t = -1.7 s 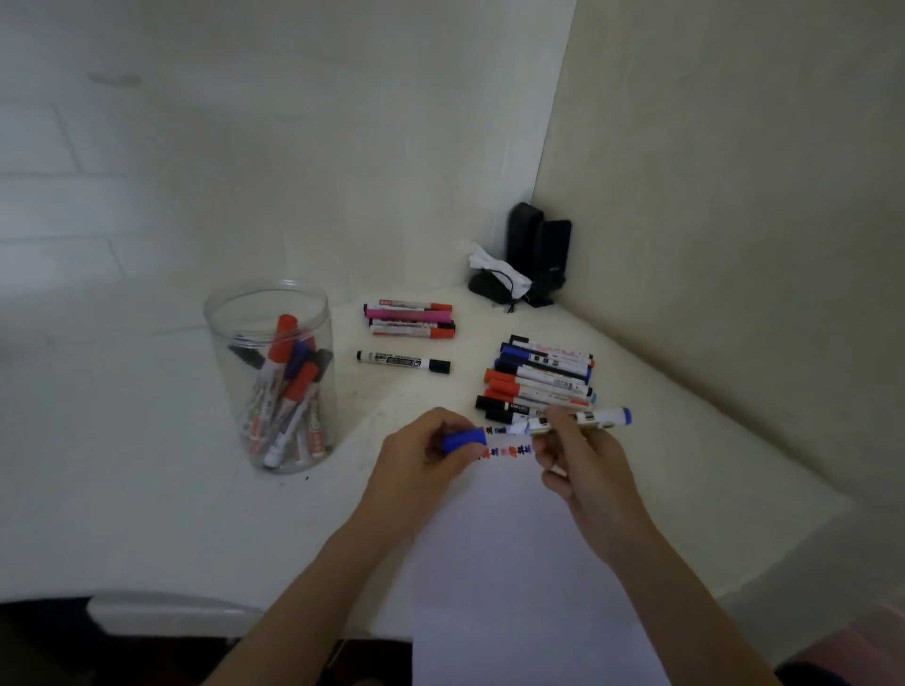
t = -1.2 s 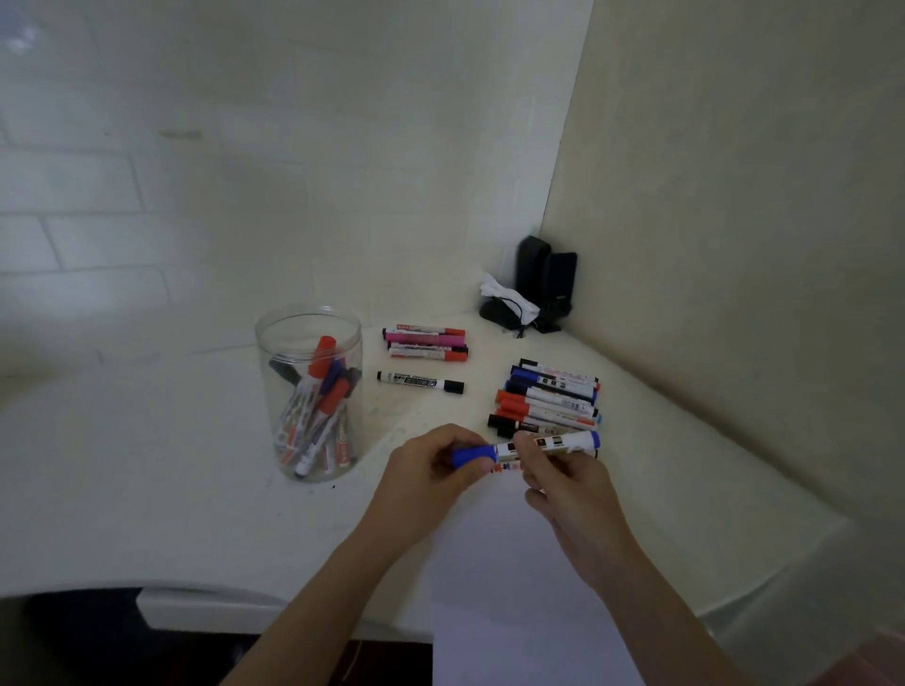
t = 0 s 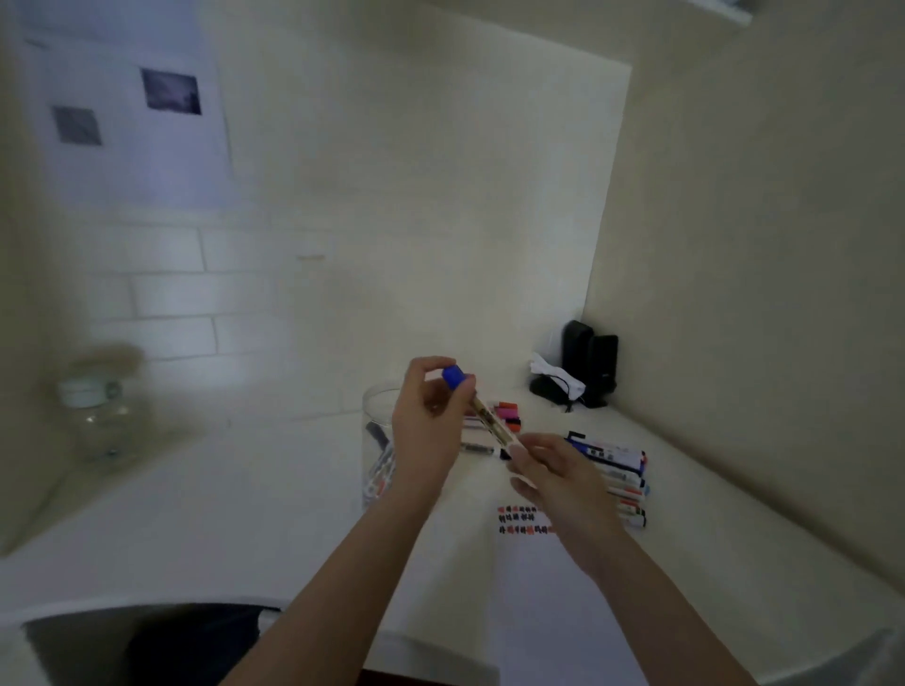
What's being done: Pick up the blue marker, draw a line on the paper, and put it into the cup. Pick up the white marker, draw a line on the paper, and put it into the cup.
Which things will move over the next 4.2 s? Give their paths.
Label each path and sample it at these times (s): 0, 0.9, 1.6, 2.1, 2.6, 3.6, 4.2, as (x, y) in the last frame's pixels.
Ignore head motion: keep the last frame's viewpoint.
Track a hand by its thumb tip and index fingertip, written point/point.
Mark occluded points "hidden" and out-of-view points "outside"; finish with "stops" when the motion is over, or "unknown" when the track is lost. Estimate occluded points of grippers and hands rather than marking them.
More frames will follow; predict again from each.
blue-capped marker: (484, 412) (387, 432) stops
white marker with black cap: (477, 448) (477, 448) (477, 445) (645, 525) (628, 542) (655, 489) (635, 492)
left hand: (471, 379)/(456, 368) (511, 475)/(513, 464) (487, 492)/(484, 476) (537, 495)/(540, 488) (574, 548)/(582, 571) (570, 532)/(554, 499) (565, 537)/(548, 509)
right hand: (512, 445)/(512, 439) (550, 458)/(542, 456) (485, 446)/(493, 447) (626, 516)/(615, 529) (601, 534)/(604, 561) (614, 494)/(615, 499) (603, 503)/(608, 516)

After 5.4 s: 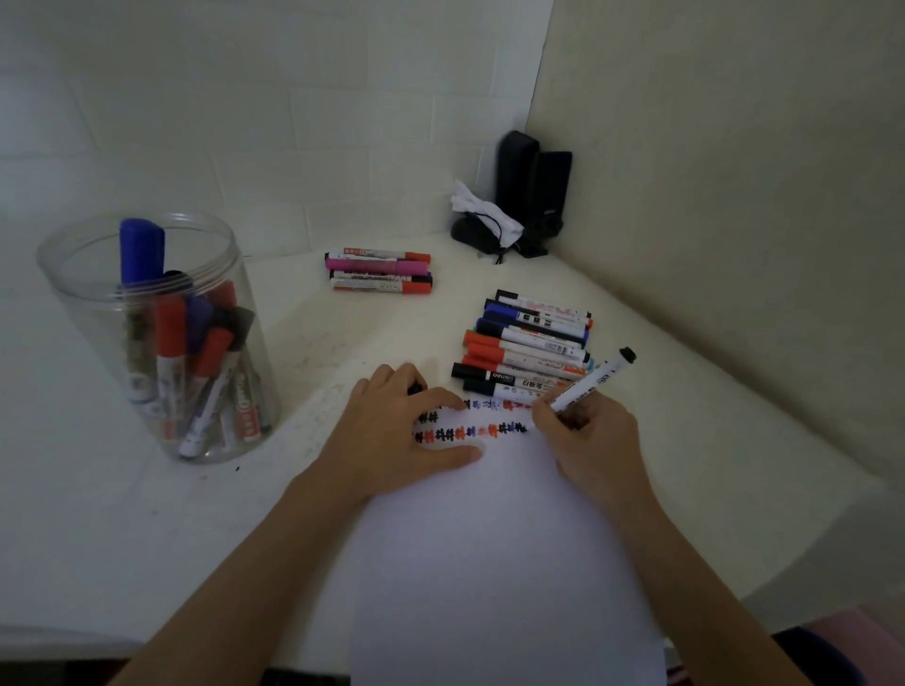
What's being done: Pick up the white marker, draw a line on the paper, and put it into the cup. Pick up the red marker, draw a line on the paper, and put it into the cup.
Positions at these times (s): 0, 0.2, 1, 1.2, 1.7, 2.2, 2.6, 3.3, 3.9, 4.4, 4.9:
white marker with black cap: (584, 386) (609, 380) (522, 419) (520, 418) (504, 422) (496, 415) (304, 332) (127, 327) (118, 328) stops
red-capped marker: (382, 286) (382, 286) (382, 286) (382, 286) (382, 286) (382, 286) (382, 286) (382, 286) (382, 286) (373, 301) (496, 360)
left hand: (477, 447)/(460, 402) (419, 388)/(443, 370) (441, 434)/(441, 415) (441, 436)/(442, 415) (442, 439)/(443, 418) (432, 423)/(425, 397) (240, 280)/(201, 236) (106, 225)/(86, 227) (369, 365)/(374, 352) (367, 361)/(367, 354) (364, 370)/(374, 361)
right hand: (537, 399)/(542, 416) (559, 381)/(556, 393) (500, 401)/(505, 419) (499, 403)/(502, 420) (472, 411)/(466, 430) (523, 404)/(510, 414) (310, 386)/(326, 377) (422, 404)/(412, 397) (461, 331)/(448, 312) (383, 308)/(390, 284) (464, 367)/(461, 370)

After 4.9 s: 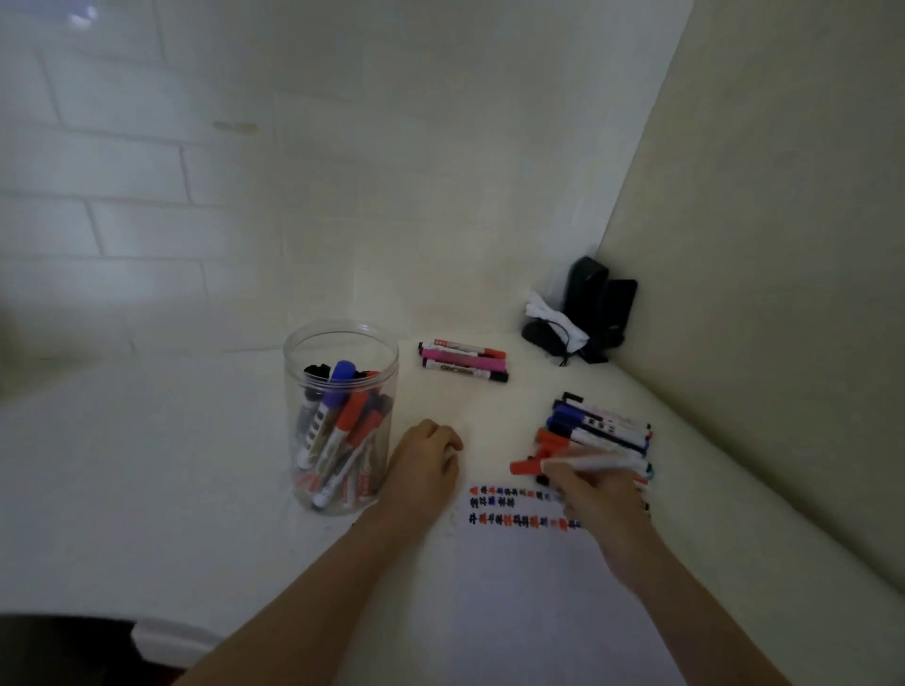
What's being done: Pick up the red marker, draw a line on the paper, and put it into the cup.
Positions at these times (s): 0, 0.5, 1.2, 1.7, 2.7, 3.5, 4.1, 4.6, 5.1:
red-capped marker: (577, 464) (608, 521) (605, 534) (623, 544) (667, 508) (658, 508) (663, 506) (684, 518) (589, 547)
left hand: (452, 452)/(461, 445) (543, 508)/(546, 508) (560, 529)/(560, 538) (582, 546)/(575, 554) (565, 550)/(549, 505) (568, 548)/(548, 503) (563, 543)/(548, 503) (523, 511)/(538, 498) (496, 521)/(504, 516)
right hand: (546, 465)/(544, 468) (564, 496)/(557, 516) (562, 510)/(556, 534) (577, 522)/(575, 541) (612, 501)/(618, 530) (610, 504)/(612, 521) (613, 503)/(615, 518) (623, 490)/(609, 498) (545, 500)/(540, 524)

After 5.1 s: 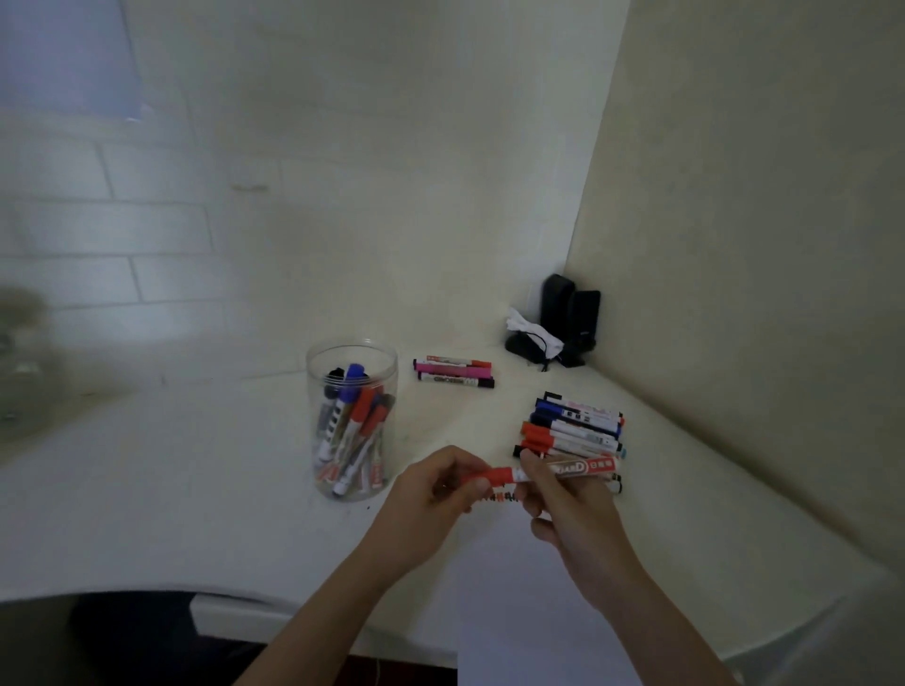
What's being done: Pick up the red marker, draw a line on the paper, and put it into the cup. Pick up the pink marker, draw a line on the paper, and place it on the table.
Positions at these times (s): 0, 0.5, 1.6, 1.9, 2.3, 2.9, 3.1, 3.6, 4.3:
red-capped marker: (546, 471) (510, 462) (324, 363) hidden hidden hidden hidden hidden hidden
pink marker: (454, 371) (454, 371) (454, 371) (454, 371) (454, 371) (454, 371) (454, 371) (454, 371) (460, 412)
clear plastic cup: (352, 420) (352, 420) (352, 420) (352, 420) (354, 427) (328, 401) (328, 400) (320, 395) (320, 395)
small bunch of markers: (454, 372) (454, 372) (454, 372) (454, 372) (454, 372) (454, 372) (454, 372) (454, 372) (462, 407)
left hand: (484, 478)/(490, 474) (461, 466)/(466, 456) (330, 339)/(320, 332) (389, 369)/(386, 344) (376, 411)/(375, 379) (333, 415)/(293, 336) (343, 372)/(304, 307) (453, 394)/(442, 367) (467, 403)/(459, 395)
right hand: (519, 455)/(516, 472) (481, 447)/(476, 462) (424, 425)/(420, 426) (400, 429)/(408, 414) (339, 445)/(380, 387) (314, 421)/(340, 374) (391, 435)/(410, 388) (529, 421)/(520, 403) (476, 417)/(476, 392)

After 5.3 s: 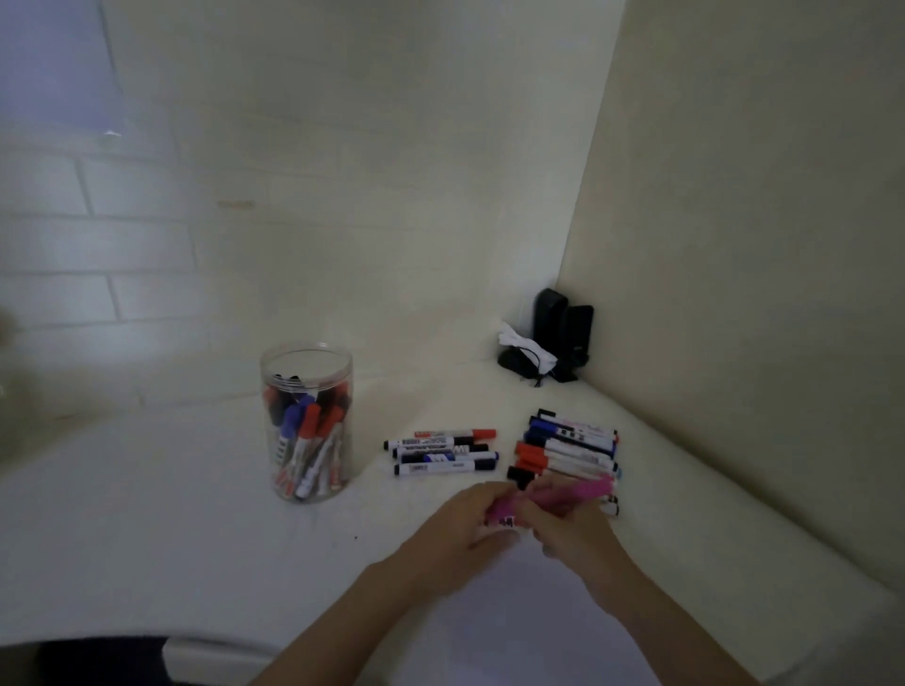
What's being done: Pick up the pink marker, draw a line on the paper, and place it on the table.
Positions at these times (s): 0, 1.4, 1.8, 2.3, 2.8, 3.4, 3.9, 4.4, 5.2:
pink marker: (552, 496) (593, 514) (579, 495) (620, 496) (625, 490) (646, 499) (616, 499) (612, 500) (627, 496)
left hand: (513, 522)/(518, 489) (548, 516)/(544, 525) (543, 496)/(551, 494) (465, 492)/(473, 503) (538, 515)/(539, 494) (526, 535)/(522, 514) (525, 538)/(520, 514) (525, 537)/(518, 513) (523, 525)/(522, 507)
right hand: (516, 506)/(524, 507) (587, 497)/(580, 521) (573, 477)/(566, 501) (615, 481)/(611, 500) (612, 478)/(607, 490) (607, 489)/(609, 510) (574, 500)/(578, 509) (570, 506)/(577, 514) (583, 494)/(585, 503)

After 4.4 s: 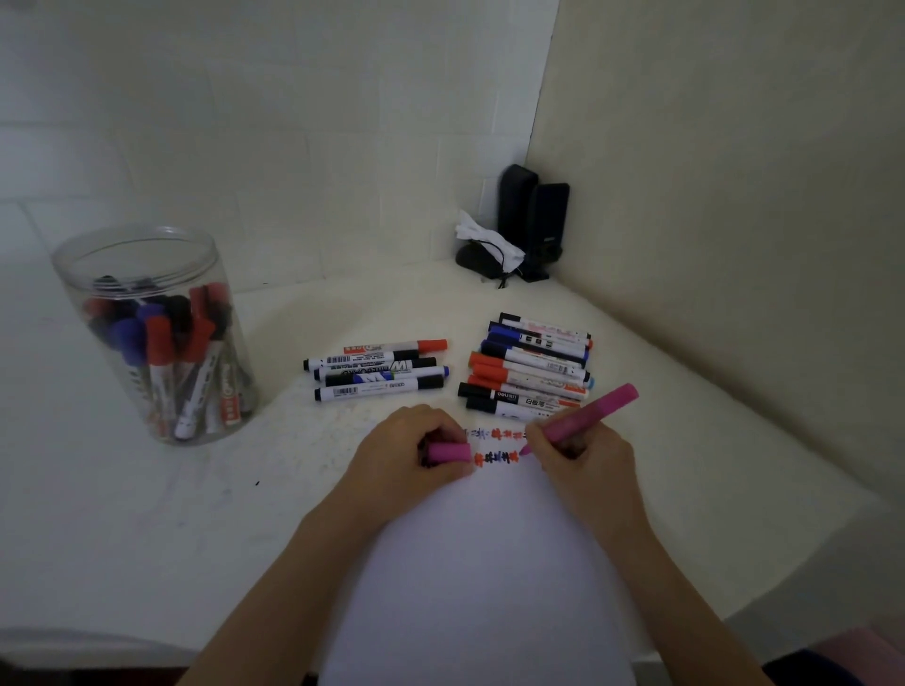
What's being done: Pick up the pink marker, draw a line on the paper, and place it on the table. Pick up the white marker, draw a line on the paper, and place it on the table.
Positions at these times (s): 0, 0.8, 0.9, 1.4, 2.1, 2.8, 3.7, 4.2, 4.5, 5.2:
pink marker: (581, 419) (601, 414) (605, 406) (520, 427) (461, 424) (460, 428) (454, 432) (460, 444) (459, 441) (525, 390)
left hand: (475, 467)/(467, 440) (472, 454)/(471, 433) (469, 441)/(469, 420) (410, 435)/(420, 403) (411, 436)/(415, 421) (406, 431)/(406, 406) (379, 404)/(392, 385) (391, 415)/(400, 401) (387, 413)/(397, 397) (368, 397)/(384, 391)
right hand: (530, 427)/(538, 436) (546, 413)/(549, 423) (549, 403)/(552, 410) (485, 410)/(468, 431) (433, 412)/(431, 435) (490, 392)/(461, 425) (478, 439)/(469, 431) (483, 450)/(472, 448) (486, 450)/(474, 442) (548, 400)/(550, 389)

